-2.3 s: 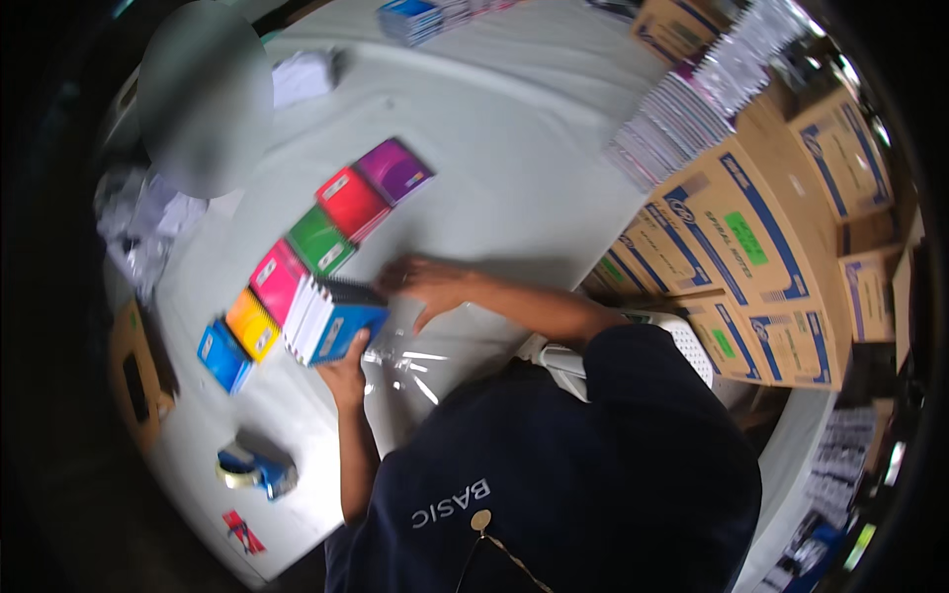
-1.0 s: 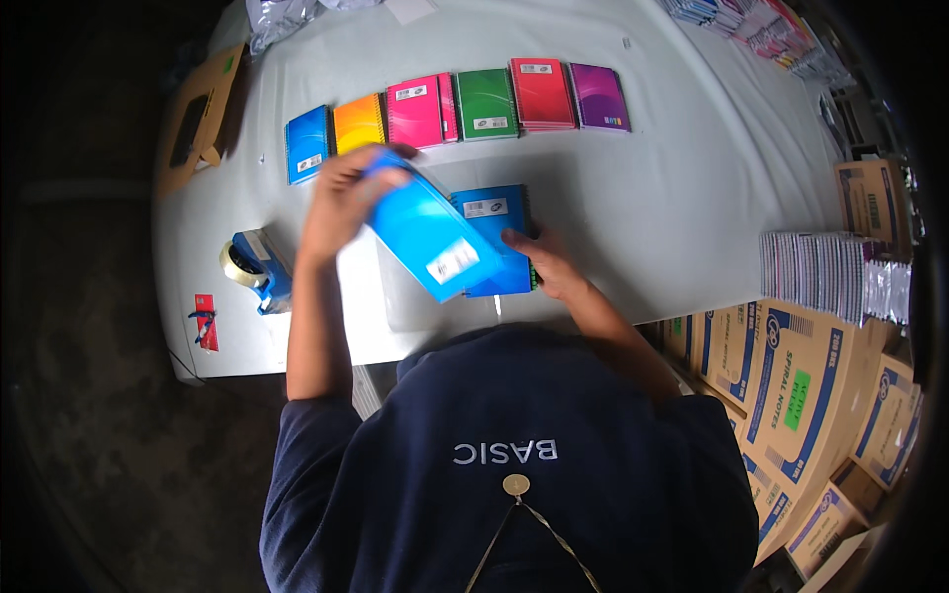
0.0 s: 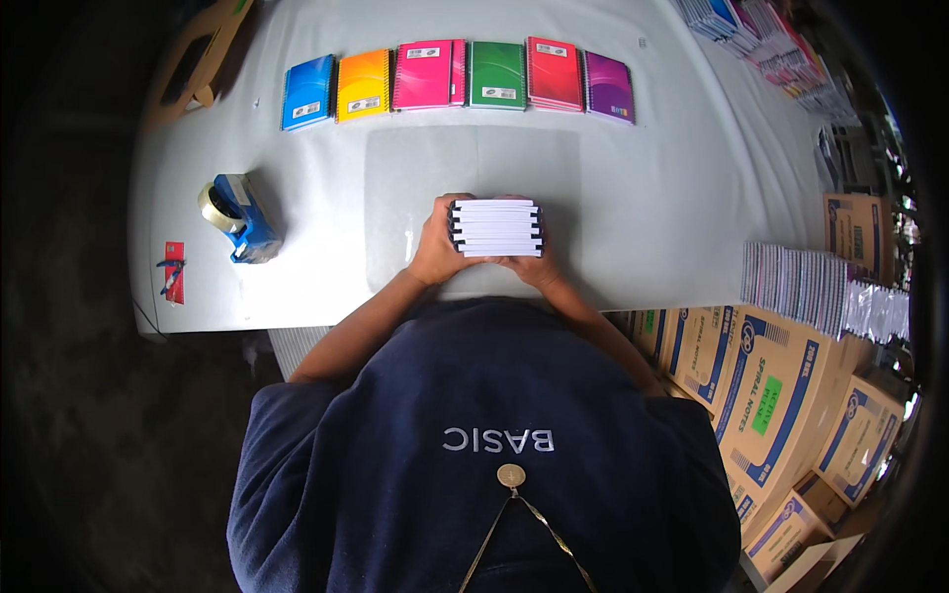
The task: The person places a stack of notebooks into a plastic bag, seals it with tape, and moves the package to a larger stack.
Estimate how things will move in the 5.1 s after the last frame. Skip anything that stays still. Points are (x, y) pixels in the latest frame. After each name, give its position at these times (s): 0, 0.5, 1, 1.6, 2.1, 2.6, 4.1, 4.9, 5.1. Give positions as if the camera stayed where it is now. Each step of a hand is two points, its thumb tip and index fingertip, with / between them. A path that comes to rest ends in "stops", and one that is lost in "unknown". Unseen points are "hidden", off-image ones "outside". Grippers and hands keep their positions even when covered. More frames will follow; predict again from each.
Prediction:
stack of spiral notebooks with blue cover: (495, 228) (489, 226) (487, 227) (485, 201) (475, 192) stops
left hand: (499, 255)/(466, 199) (487, 257)/(477, 215) (483, 257)/(468, 212) (477, 240)/(442, 208) (469, 220)/(431, 210) (435, 181)/(417, 162) (374, 189)/(370, 200) (382, 202)/(365, 200) (385, 199)/(364, 197)
right hand: (483, 257)/(506, 201) (476, 261)/(505, 191) (476, 256)/(500, 200) (478, 208)/(490, 195) (467, 194)/(484, 210) (499, 181)/(516, 156) (560, 202)/(561, 203) (545, 207)/(553, 198) (544, 199)/(545, 185)

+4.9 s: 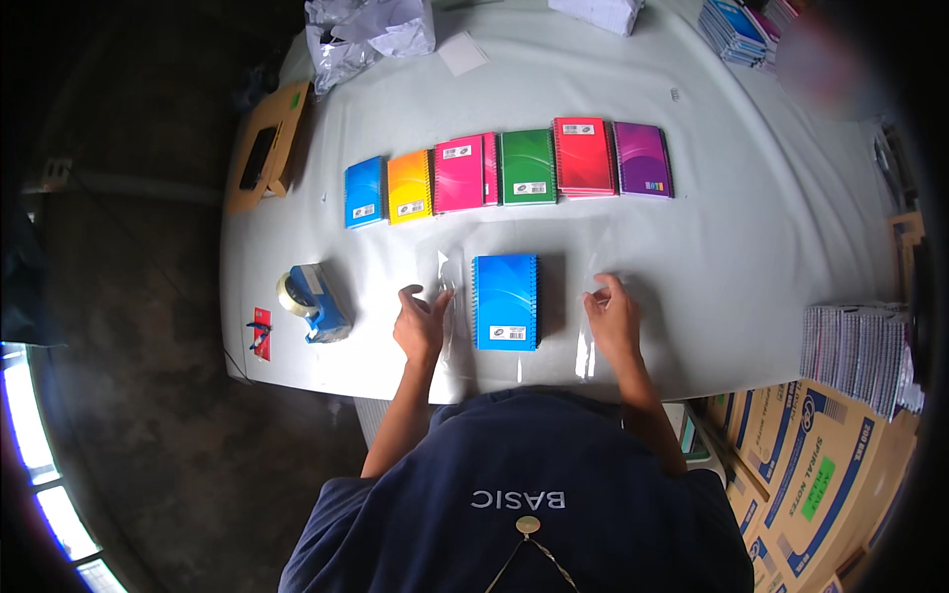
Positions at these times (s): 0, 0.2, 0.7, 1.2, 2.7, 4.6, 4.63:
left hand: (436, 295)/(421, 293) (439, 294)/(421, 290) (426, 286)/(429, 292) (431, 285)/(431, 302) (449, 241)/(443, 231) (506, 204)/(494, 194) (498, 195)/(487, 185)
right hand: (586, 298)/(596, 287) (581, 292)/(584, 276) (590, 282)/(583, 271) (592, 283)/(596, 280) (564, 283)/(581, 259) (503, 298)/(514, 295) (503, 298)/(514, 294)

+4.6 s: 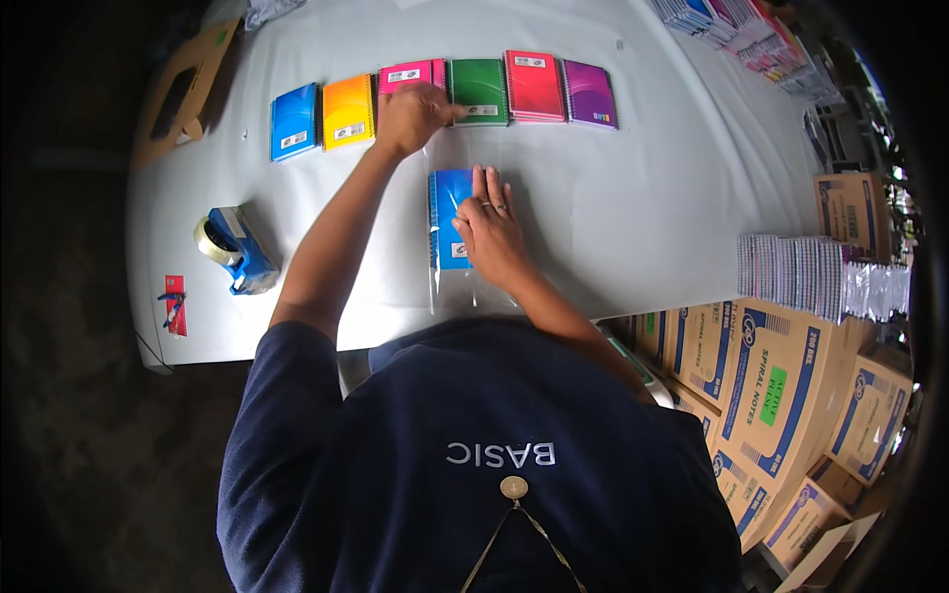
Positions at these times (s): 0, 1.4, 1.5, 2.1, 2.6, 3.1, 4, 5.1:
blue tape dispenser: (234, 249) (234, 249) (231, 246) (268, 228) (269, 238) stops
left hand: (451, 116)/(438, 107) (268, 261)/(226, 293) (261, 251)/(233, 270) (249, 269)/(265, 272) (442, 199)/(429, 216) (436, 201)/(405, 175) (483, 271)/(433, 194) (263, 252)/(267, 255)
right hand: (456, 218)/(468, 214) (462, 233)/(468, 219) (462, 239)/(462, 213) (465, 241)/(452, 172) (463, 243)/(449, 171) (461, 210)/(506, 161) (453, 249)/(458, 205) (471, 237)/(479, 211)

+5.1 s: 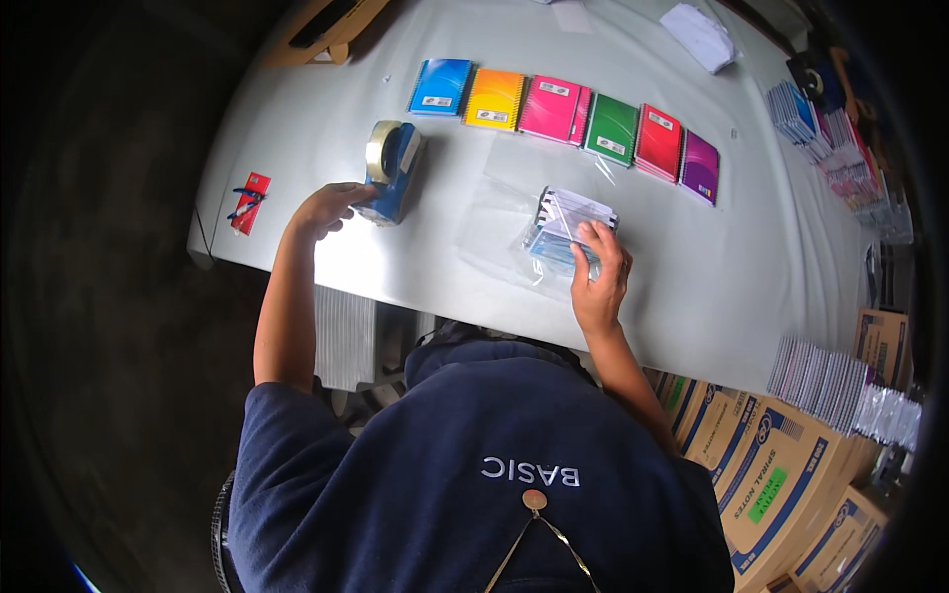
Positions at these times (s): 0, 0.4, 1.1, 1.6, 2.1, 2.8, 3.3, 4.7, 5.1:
stack of spiral notebooks with blue cover: (572, 227) (573, 228) (560, 229) (571, 232) (571, 223) (554, 224) (564, 218) stops
clear plastic wrapper: (569, 231) (570, 233) (559, 232) (571, 235) (568, 222) (554, 224) (565, 216) stops
left hand: (368, 186)/(365, 192) (333, 210)/(335, 215) (543, 260)/(527, 281) (570, 303)/(567, 310) (546, 251)/(542, 193) (501, 193)/(488, 151) (533, 189)/(518, 142) (574, 190)/(558, 131) (560, 212)/(572, 201)
right hand: (577, 246)/(597, 224) (575, 246)/(595, 224) (565, 261)/(570, 214) (584, 187)/(586, 154) (587, 265)/(615, 197) (545, 276)/(608, 197) (540, 242)/(595, 189) (556, 244)/(556, 214) (565, 233)/(581, 207)

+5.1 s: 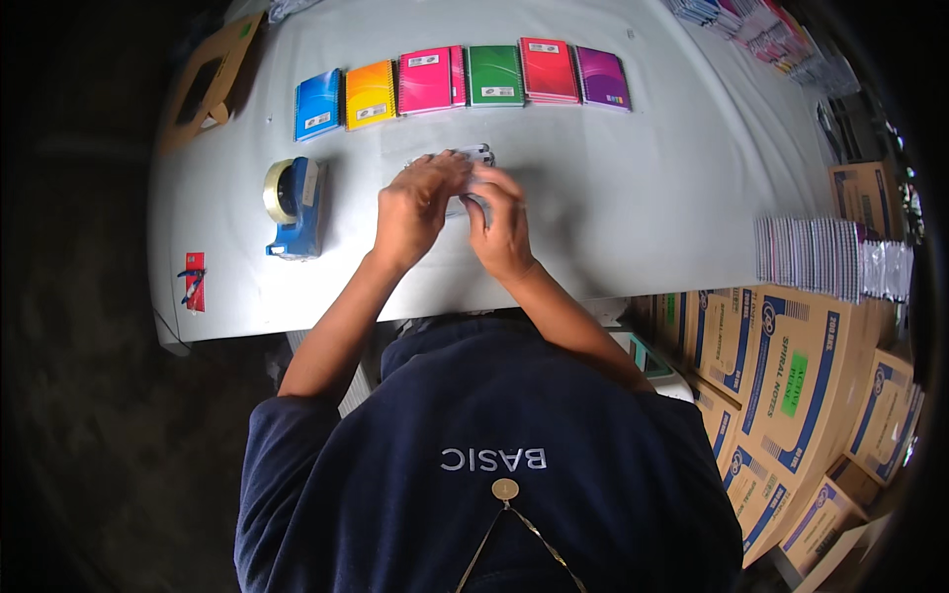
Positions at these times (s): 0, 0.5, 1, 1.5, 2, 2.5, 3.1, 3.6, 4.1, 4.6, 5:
stack of spiral notebooks with blue cover: (460, 178) (445, 176) (448, 173) (446, 175) (423, 166) hidden hidden hidden hidden hidden hidden
clear plastic wrapper: (460, 178) (445, 176) (448, 173) (446, 175) (423, 166) hidden hidden hidden hidden hidden hidden
left hand: (455, 178)/(461, 163) (258, 229)/(261, 222) (284, 279)/(292, 284) (451, 191)/(452, 225) (430, 218)/(410, 209) (446, 222)/(413, 189) (447, 226)/(414, 192) (453, 261)/(417, 227) (452, 199)/(433, 164) (507, 139)/(490, 99) (574, 85)/(562, 77)
right hand: (469, 196)/(468, 165) (464, 194)/(466, 167) (466, 191)/(469, 168) (463, 197)/(463, 167) (420, 208)/(414, 155) unknown

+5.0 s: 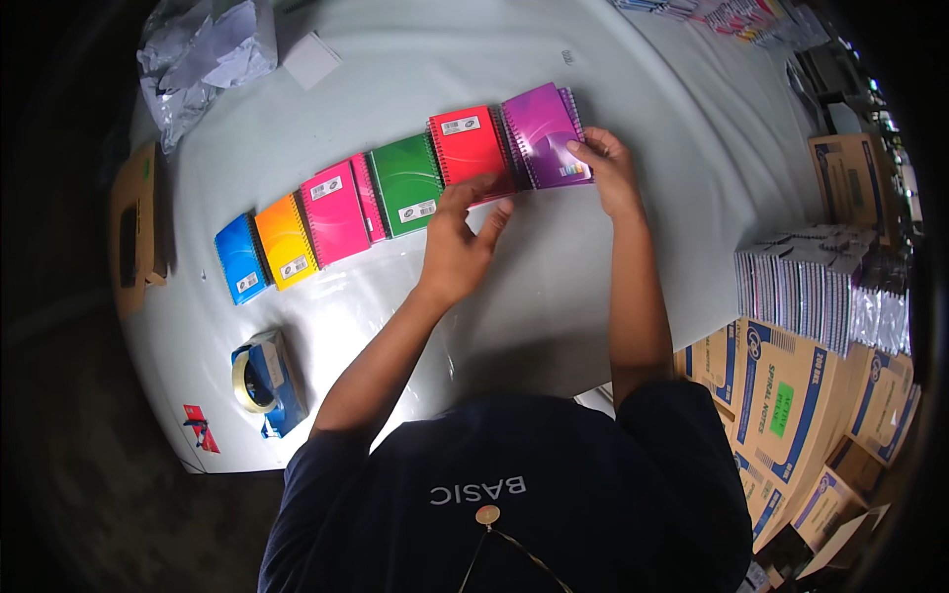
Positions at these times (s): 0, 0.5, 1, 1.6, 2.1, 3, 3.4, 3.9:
pair of purple spiral notebooks: (546, 136) (543, 230) (584, 236) (569, 240) (556, 244) (519, 261) (492, 258) (482, 305)
red spiral notebook: (470, 151) (470, 151) (472, 151) (573, 237) (553, 241) (521, 274) (493, 269) (483, 315)
red spiral notebook: hidden hidden hidden (475, 152) (561, 250) (526, 281) (497, 275) (485, 320)
green spiral notebook: (406, 184) (406, 184) (406, 184) (406, 184) (406, 184) (505, 278) (476, 269) (476, 312)
pink spiral notebook: (335, 212) (335, 212) (335, 212) (335, 212) (335, 212) (334, 207) (323, 198) (501, 337)
yellow spiral notebook: (285, 240) (285, 240) (285, 240) (285, 240) (285, 240) (285, 240) (282, 238) (405, 247)
left hand: (505, 202)/(491, 178) (517, 204)/(511, 196) (469, 182)/(461, 167) (494, 199)/(500, 165) (506, 244)/(496, 226) (379, 241)/(385, 201) (331, 227)/(327, 208) (450, 334)/(464, 323)
right hand: (567, 142)/(574, 135) (573, 230)/(548, 206) (593, 251)/(578, 225) (591, 231)/(573, 213) (578, 242)/(556, 227) (529, 256)/(507, 247) (505, 243)/(479, 239) (516, 271)/(463, 272)

